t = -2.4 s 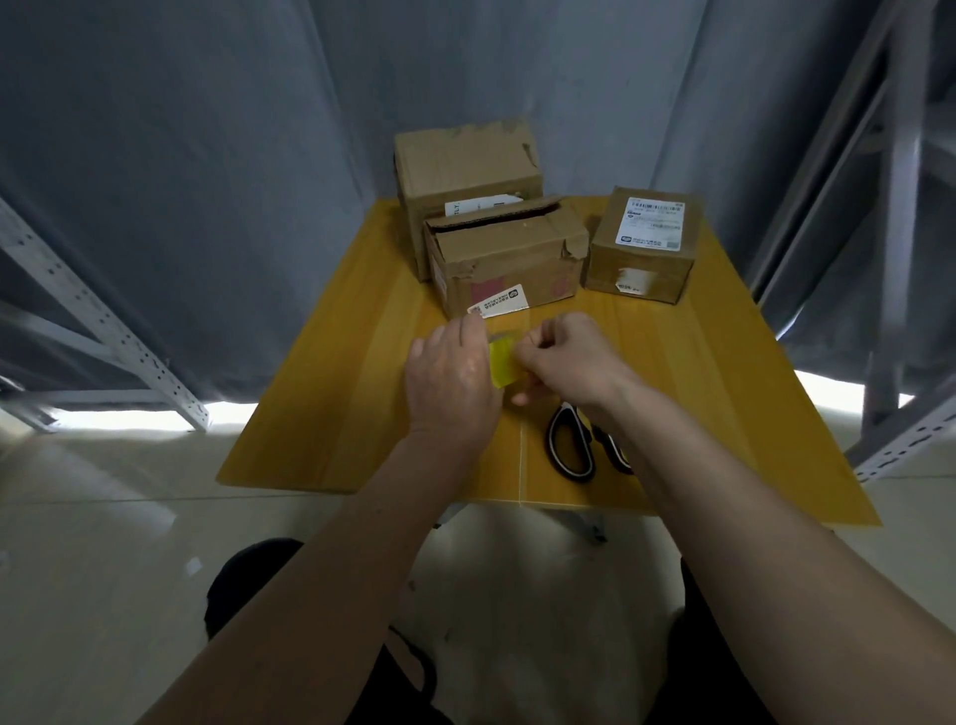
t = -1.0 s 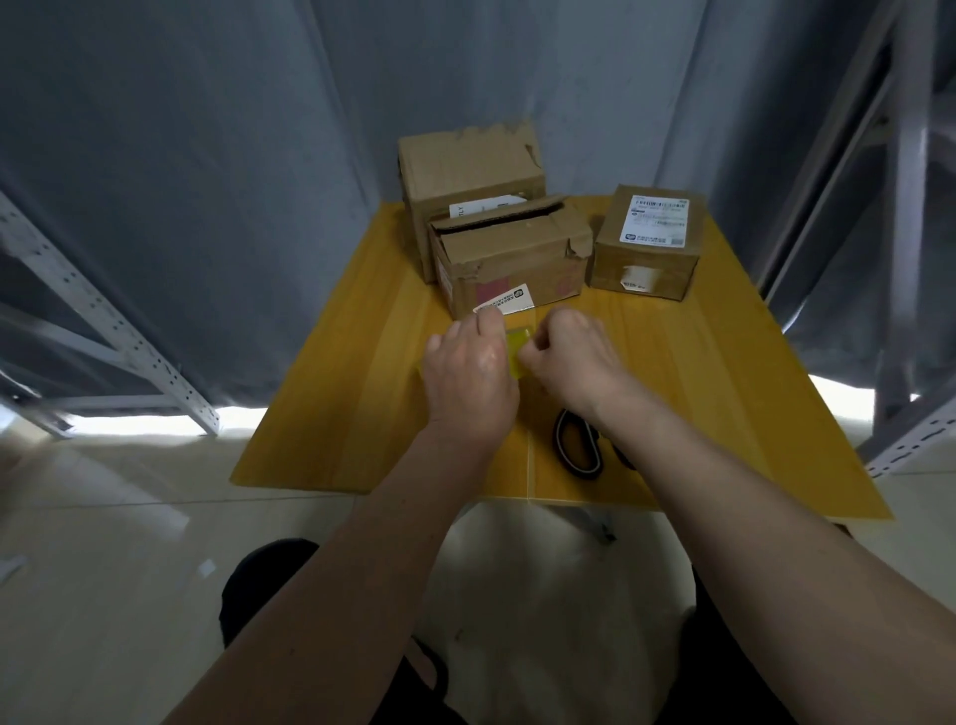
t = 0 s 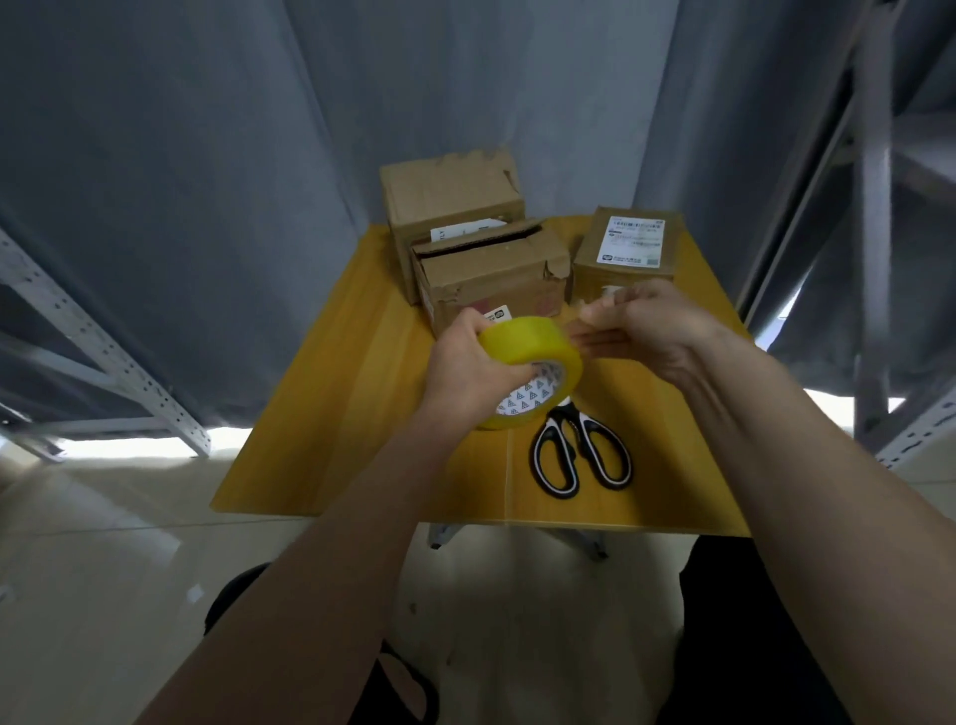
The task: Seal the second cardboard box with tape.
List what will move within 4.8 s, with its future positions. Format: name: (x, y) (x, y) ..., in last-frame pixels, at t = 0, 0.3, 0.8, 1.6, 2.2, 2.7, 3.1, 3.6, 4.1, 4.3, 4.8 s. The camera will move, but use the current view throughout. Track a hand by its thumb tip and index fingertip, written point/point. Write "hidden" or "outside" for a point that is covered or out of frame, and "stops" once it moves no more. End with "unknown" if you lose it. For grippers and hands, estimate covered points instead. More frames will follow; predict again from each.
yellow packing tape roll: (527, 374) (531, 359) (569, 336) (594, 315) (581, 295) (579, 321) (574, 317) (465, 235) (437, 276) (434, 285) (460, 259)
oblong cardboard box with red marks: (491, 277) (491, 277) (501, 269) (459, 281) (444, 355) (412, 369) (412, 369) (412, 369) (412, 369) (412, 369) (412, 350)
left hand: (541, 368)/(503, 337) (533, 359)/(508, 324) (492, 282)/(482, 228) (474, 279)/(439, 268) (468, 347)/(431, 361) (569, 285)/(517, 247) (532, 233)/(536, 214) (350, 165)/(380, 183) (363, 210)/(364, 239) (358, 252)/(358, 270) (367, 255)/(361, 268)
right hand: (576, 315)/(572, 320) (567, 302)/(560, 314) (590, 280)/(584, 285) (619, 260)/(615, 258) (594, 209)/(595, 229) (561, 234)/(584, 254) (545, 198)/(565, 237) (472, 286)/(507, 233) (444, 311)/(463, 286) (449, 303)/(472, 280) (478, 268)/(489, 246)

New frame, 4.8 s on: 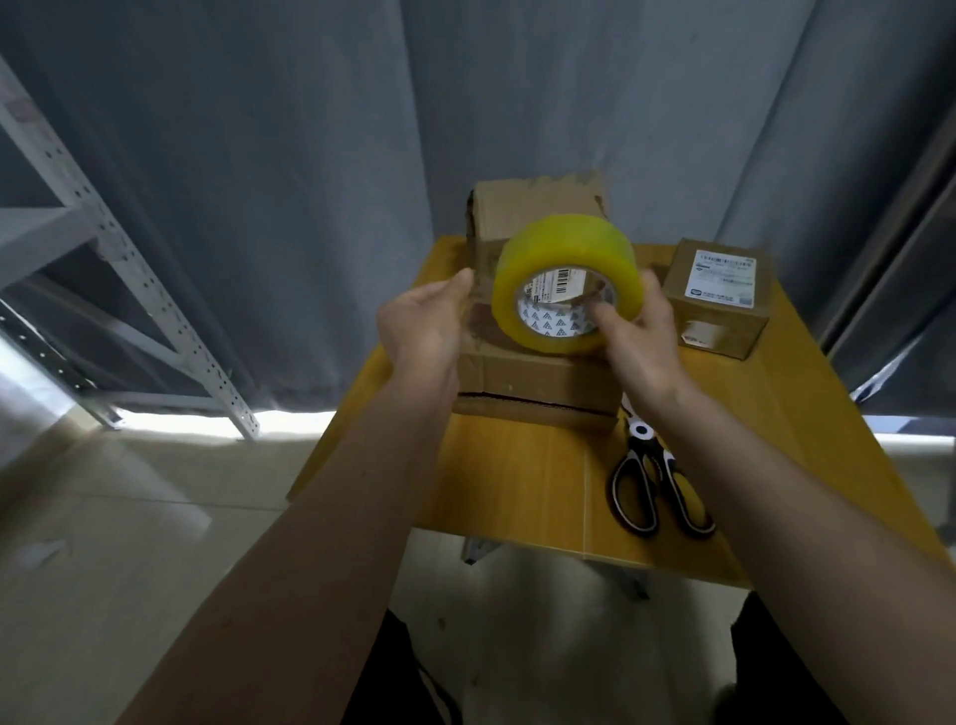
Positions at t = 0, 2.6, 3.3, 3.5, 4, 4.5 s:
left hand: (474, 271)/(464, 283) (440, 344)/(442, 369) (447, 366)/(453, 369) (467, 329)/(491, 349) (484, 289)/(495, 298) (487, 336)/(495, 300)
right hand: (585, 295)/(597, 274) (577, 289)/(588, 240) (573, 299)/(590, 275) (574, 297)/(592, 275) stops

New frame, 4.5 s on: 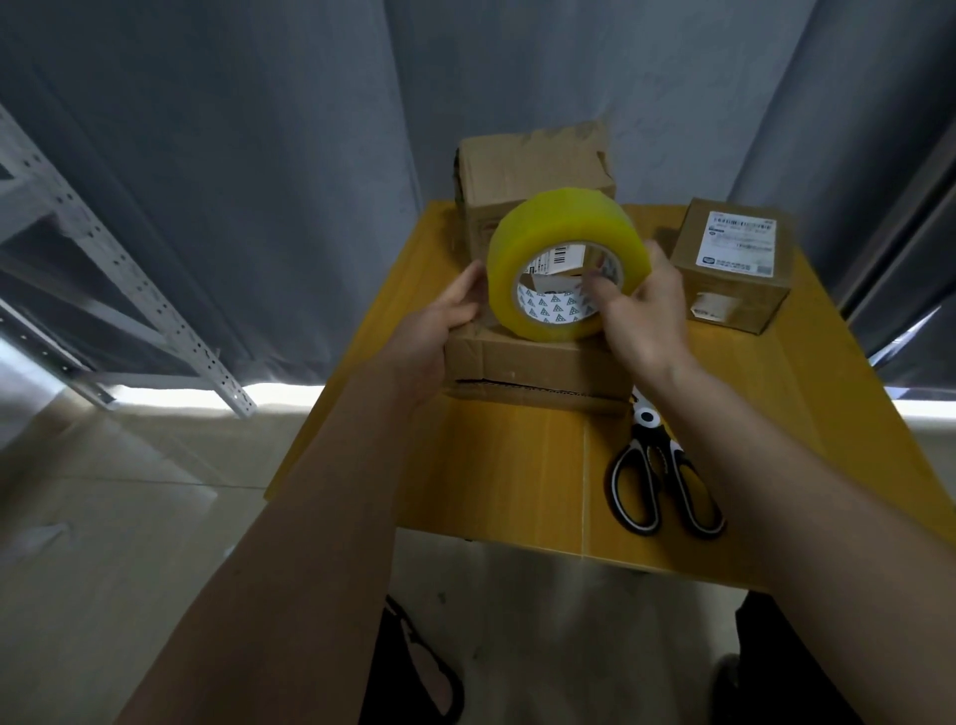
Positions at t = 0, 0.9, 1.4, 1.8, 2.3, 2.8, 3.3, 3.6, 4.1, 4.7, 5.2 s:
yellow packing tape roll: (568, 265) (601, 265) (589, 271) (583, 269) (585, 268) (573, 268) (639, 267) (668, 265) (657, 245) (662, 255) (729, 284)
oblong cardboard box with red marks: (538, 353) (546, 349) (542, 354) (551, 359) (557, 358) (559, 353) (563, 349) (562, 347) (560, 344) (567, 339) (572, 334)
left hand: (475, 317)/(483, 275) (508, 355)/(464, 280) (531, 377)/(493, 289) (519, 399)/(505, 298) (498, 376)/(446, 289) (551, 388)/(512, 302) (540, 382)/(505, 282) (541, 382)/(505, 284) (628, 324)/(534, 282) (627, 334)/(577, 277) (608, 350)/(544, 262)
right hand: (585, 268)/(598, 248) (626, 260)/(635, 243) (608, 267)/(616, 255) (598, 273)/(618, 251) (604, 271)/(613, 252) (595, 274)/(609, 264) (670, 266)/(673, 256) (695, 256)/(699, 238) (669, 211)/(694, 224) (677, 257)/(689, 234) (743, 285)/(766, 250)

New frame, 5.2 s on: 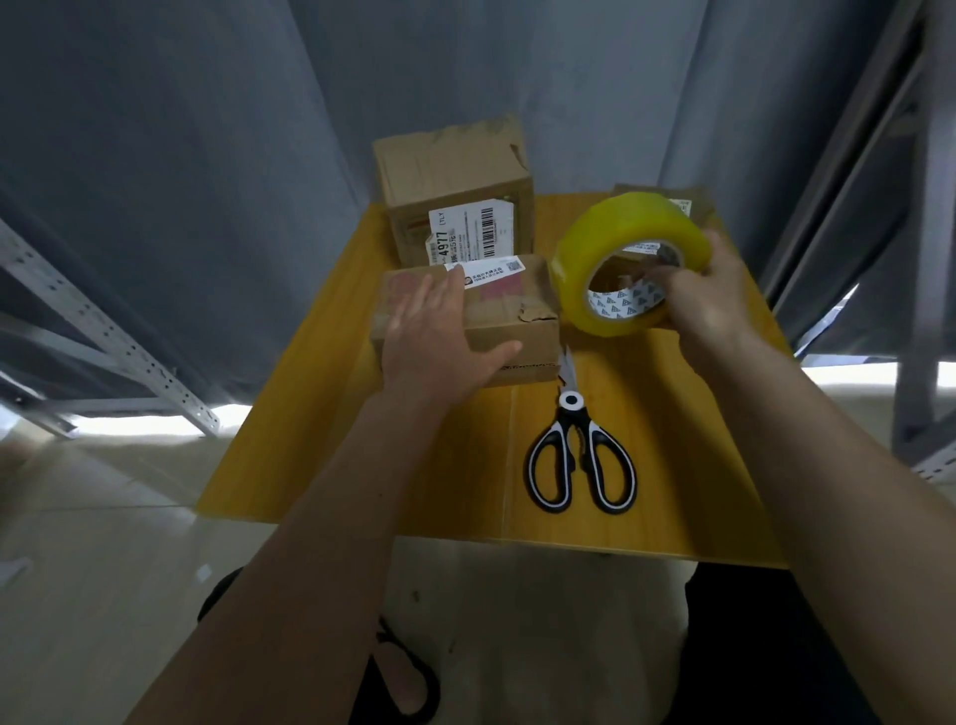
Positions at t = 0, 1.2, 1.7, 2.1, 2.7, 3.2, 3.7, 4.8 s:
yellow packing tape roll: (629, 265) (605, 306) (604, 312) (601, 311) (596, 312) (598, 312) (604, 309) (558, 151)
oblong cardboard box with red marks: (468, 324) (439, 320) (447, 314) (437, 316) (437, 316) (440, 310) (444, 308) (501, 325)
left hand: (521, 338)/(455, 256) (531, 373)/(479, 280) (541, 386)/(522, 276) (500, 385)/(479, 286) (562, 377)/(525, 270) (546, 361)/(506, 232) (517, 353)/(535, 239) (522, 302)/(480, 241)
right hand: (642, 265)/(656, 230) (623, 305)/(635, 285) (616, 311)/(628, 290) (615, 310)/(628, 293) (611, 311)/(622, 293) (616, 311)/(627, 293) (619, 301)/(631, 287) (576, 118)/(564, 136)

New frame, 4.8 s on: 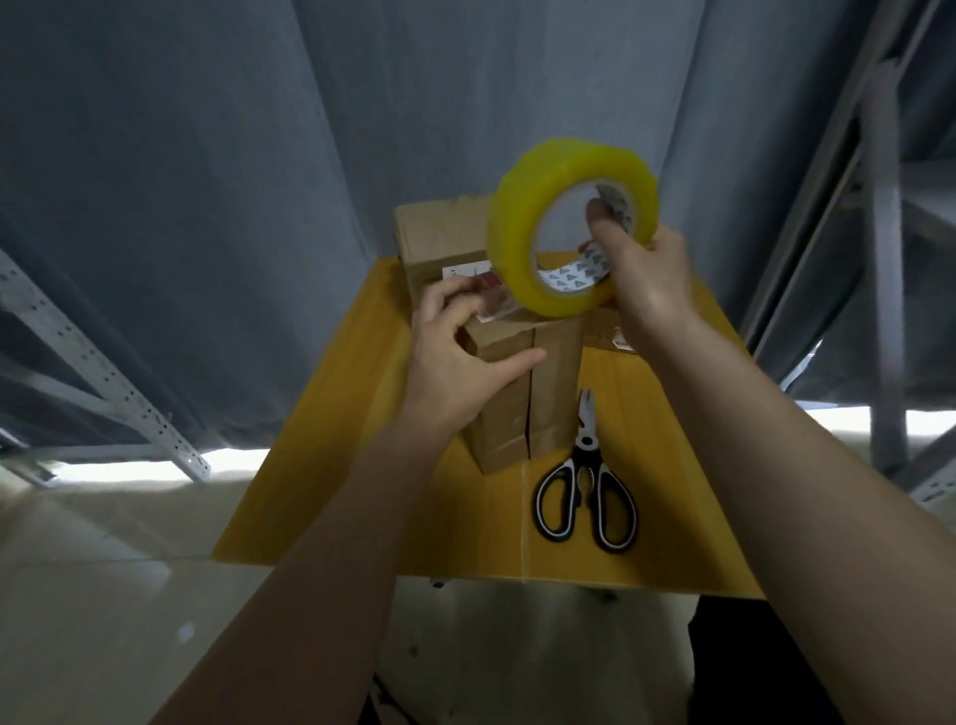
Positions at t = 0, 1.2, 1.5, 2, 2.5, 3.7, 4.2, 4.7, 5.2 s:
yellow packing tape roll: (572, 227) (596, 219) (582, 224) (643, 272) (624, 303) (534, 255) (528, 213) (503, 147) (464, 210)
oblong cardboard box with red marks: (520, 374) (520, 367) (520, 375) (521, 370) (518, 377) (420, 352) (470, 341) (477, 302) (486, 343)
left hand: (540, 353)/(500, 298) (538, 352)/(499, 306) (572, 344)/(503, 274) (569, 355)/(492, 252) (603, 352)/(546, 258) (478, 310)/(459, 238) (489, 270)/(457, 226) (472, 234)/(426, 190) (470, 323)/(417, 282)
right hand: (587, 201)/(578, 216) (567, 255)/(580, 258) (585, 246)/(586, 252) (633, 278)/(626, 287) (599, 317)/(587, 318) (513, 276)/(518, 287) (546, 251)/(527, 264) (557, 335)/(508, 357) (576, 344)/(560, 354)

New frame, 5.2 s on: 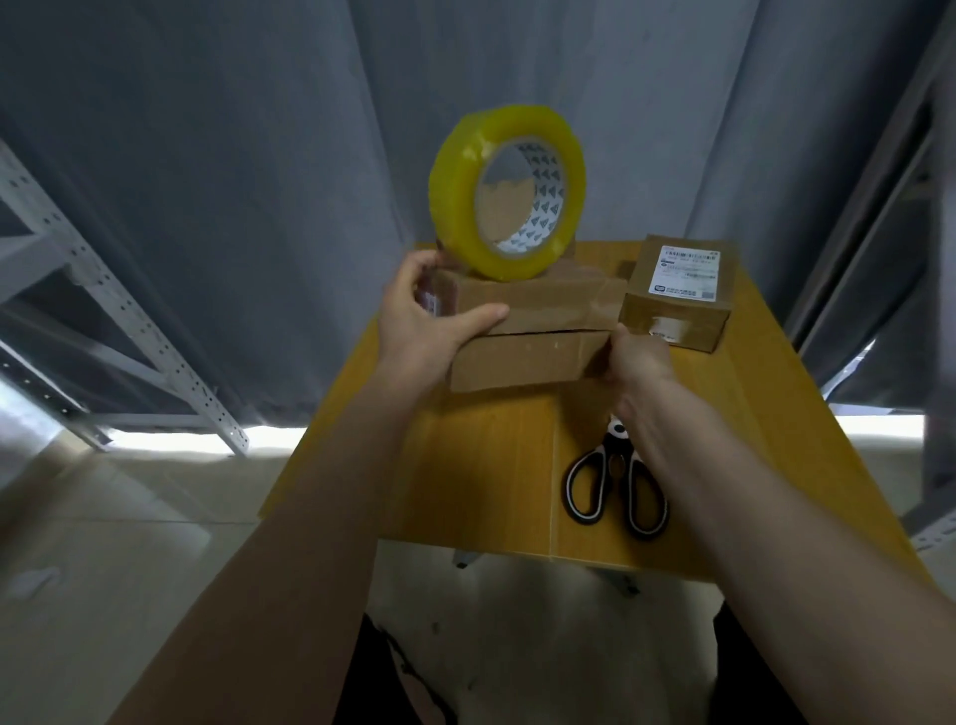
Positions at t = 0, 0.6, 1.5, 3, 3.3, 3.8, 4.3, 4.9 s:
yellow packing tape roll: (508, 193) (461, 328) (605, 281) (605, 280) (635, 270) (641, 315) (636, 337) (630, 324)
oblong cardboard box with red marks: (523, 326) (521, 392) (518, 364) (513, 373) (510, 372) (505, 373) (501, 371) (495, 376)
left hand: (509, 304)/(459, 263) (496, 406)/(449, 343) (498, 409)/(469, 332) (523, 406)/(494, 301) (532, 402)/(497, 301) (533, 404)/(496, 308) (605, 381)/(558, 292) (614, 370)/(577, 310)
right hand: (612, 331)/(596, 340) (486, 341)/(484, 263) (610, 275)/(616, 259) (612, 275)/(615, 267) (648, 267)/(644, 256) (650, 308)/(656, 292) (640, 325)/(654, 318) (629, 328)/(637, 332)

